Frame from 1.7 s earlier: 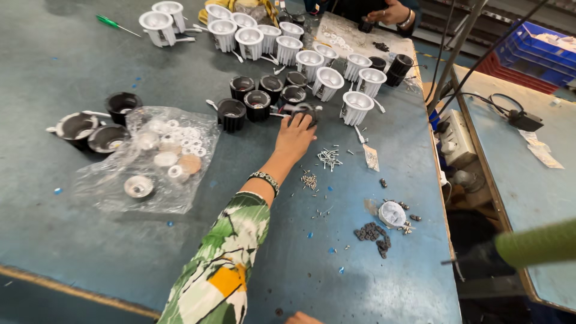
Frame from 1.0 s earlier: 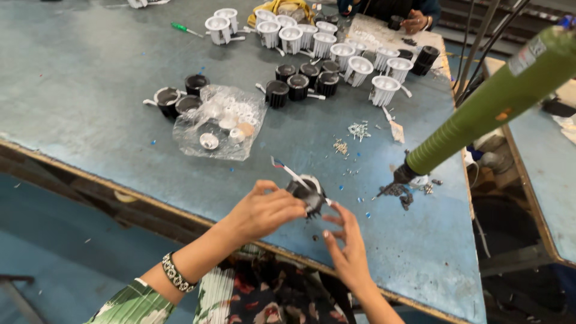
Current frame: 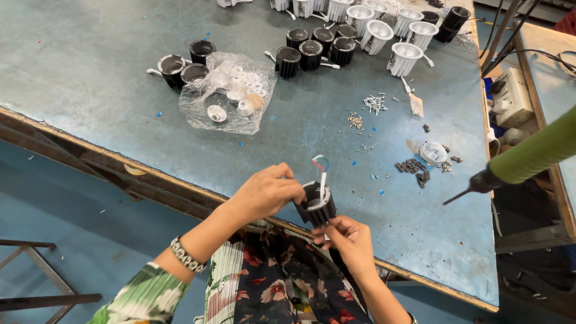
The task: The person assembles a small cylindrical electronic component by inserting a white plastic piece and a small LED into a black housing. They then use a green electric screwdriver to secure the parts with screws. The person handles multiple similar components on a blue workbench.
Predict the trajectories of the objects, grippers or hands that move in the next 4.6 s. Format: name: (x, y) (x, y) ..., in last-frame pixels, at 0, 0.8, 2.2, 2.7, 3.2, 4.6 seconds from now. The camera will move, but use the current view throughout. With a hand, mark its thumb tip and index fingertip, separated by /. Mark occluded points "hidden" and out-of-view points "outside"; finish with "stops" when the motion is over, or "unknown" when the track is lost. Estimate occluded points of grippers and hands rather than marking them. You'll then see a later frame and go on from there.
black cylindrical housing with wired LED: (316, 204) (320, 198) (323, 207) (331, 211) stops
small blue protective film: hidden hidden (328, 193) (341, 196) (336, 200) (335, 199)
left hand: (290, 198)/(296, 198) (328, 206)/(322, 193) (322, 211)/(321, 194) (333, 201)/(329, 193) (329, 201)/(323, 198) (329, 203)/(329, 201)
right hand: (328, 224)/(323, 226) (329, 221)/(322, 226) (335, 196)/(337, 193) (346, 201)/(347, 199) (344, 205)/(345, 204) (342, 204)/(343, 197)

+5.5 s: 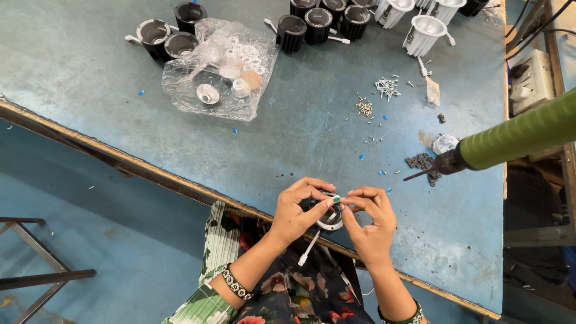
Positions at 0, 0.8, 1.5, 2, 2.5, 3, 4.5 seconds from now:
small blue protective film: (336, 200) (334, 199) (336, 199) (359, 202) (379, 204) hidden hidden
right hand: (344, 206)/(345, 199) (342, 208)/(342, 202) (339, 204)/(343, 201) (350, 216)/(355, 213) (385, 207)/(386, 203) (385, 201)/(406, 175) (336, 210)/(341, 195)

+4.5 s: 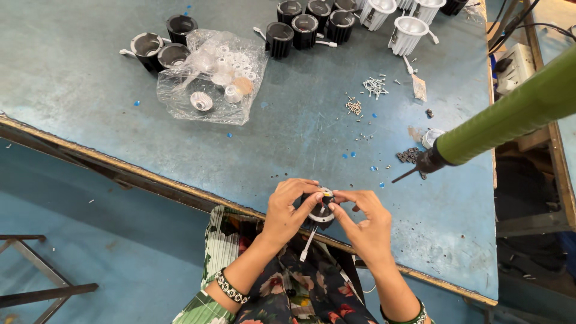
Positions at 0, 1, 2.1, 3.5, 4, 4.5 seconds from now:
white plastic LED holder ring: hidden hidden hidden (212, 97) (268, 154) (306, 175)
left hand: (320, 196)/(319, 192) (326, 206)/(322, 198) (228, 86)/(231, 78) (216, 100)/(217, 95) (271, 158)/(282, 145) (305, 182)/(319, 163)
right hand: (333, 205)/(337, 190) (340, 204)/(342, 198) (340, 208)/(341, 203) (344, 212)/(344, 209) stops

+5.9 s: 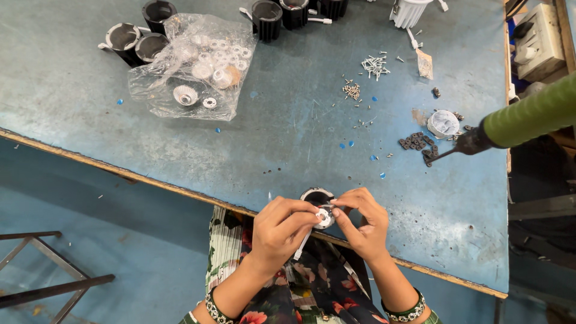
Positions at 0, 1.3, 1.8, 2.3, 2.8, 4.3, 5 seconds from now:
left hand: (315, 221)/(315, 217) (320, 211)/(317, 204) (319, 211)/(314, 203) (316, 212)/(313, 209) (321, 212)/(316, 205) (319, 219)/(316, 214) (316, 217)/(318, 218)

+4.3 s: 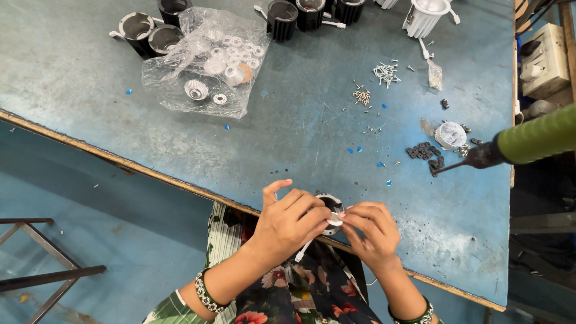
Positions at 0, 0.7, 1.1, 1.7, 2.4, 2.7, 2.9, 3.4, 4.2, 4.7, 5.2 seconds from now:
black cylindrical housing with wired LED: (327, 215) (326, 215) (327, 216) (326, 217) (326, 216) (325, 216) (326, 217) (324, 220) (323, 220) (323, 220) (324, 228)
left hand: (327, 221)/(324, 216) (324, 219)/(326, 219) (326, 222)/(326, 216) (324, 221)/(323, 217) (330, 238)/(330, 210) (334, 238)/(329, 218) (330, 233)/(333, 216) (330, 227)/(336, 220) (325, 229)/(332, 220) (325, 238)/(335, 218) (333, 234)/(336, 216)
right hand: (340, 219)/(346, 214) (342, 219)/(342, 215) (339, 220)/(345, 216) (342, 221)/(342, 222) (340, 221)/(340, 223) (339, 222)/(340, 222) (339, 222)/(341, 223) (337, 224)/(342, 227) (338, 224)/(338, 224) (337, 226)/(338, 226) (342, 226)/(344, 219)

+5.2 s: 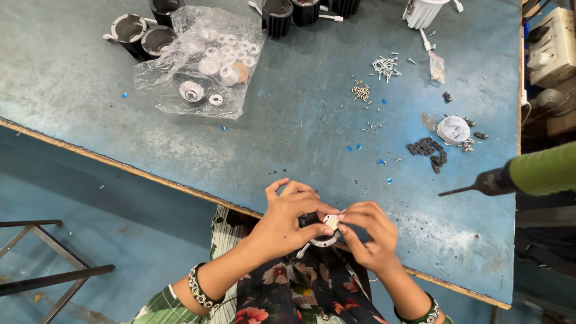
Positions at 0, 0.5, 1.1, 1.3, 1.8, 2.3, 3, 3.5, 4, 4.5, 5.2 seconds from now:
white plastic LED holder ring: (331, 221) (332, 218) (333, 212) (332, 211) (333, 212) (332, 207) (321, 212) (318, 208) (320, 207) stops
left hand: (331, 234)/(334, 215) (326, 227)/(334, 211) (329, 215)/(336, 205) (327, 215)/(334, 205) (327, 222)/(334, 208) (329, 221)/(333, 208) (319, 219)/(326, 207) (319, 211)/(325, 201) (321, 210)/(325, 201) (321, 210)/(323, 198) (322, 208)/(316, 201)
right hand: (341, 225)/(343, 217) (340, 222)/(343, 214) (341, 218)/(343, 207) (341, 215)/(345, 207) (343, 213)/(348, 203) (346, 212)/(349, 197) (335, 218)/(334, 206) (329, 221)/(327, 211) (332, 213)/(328, 203) (330, 209)/(325, 204) (327, 208)/(323, 201)

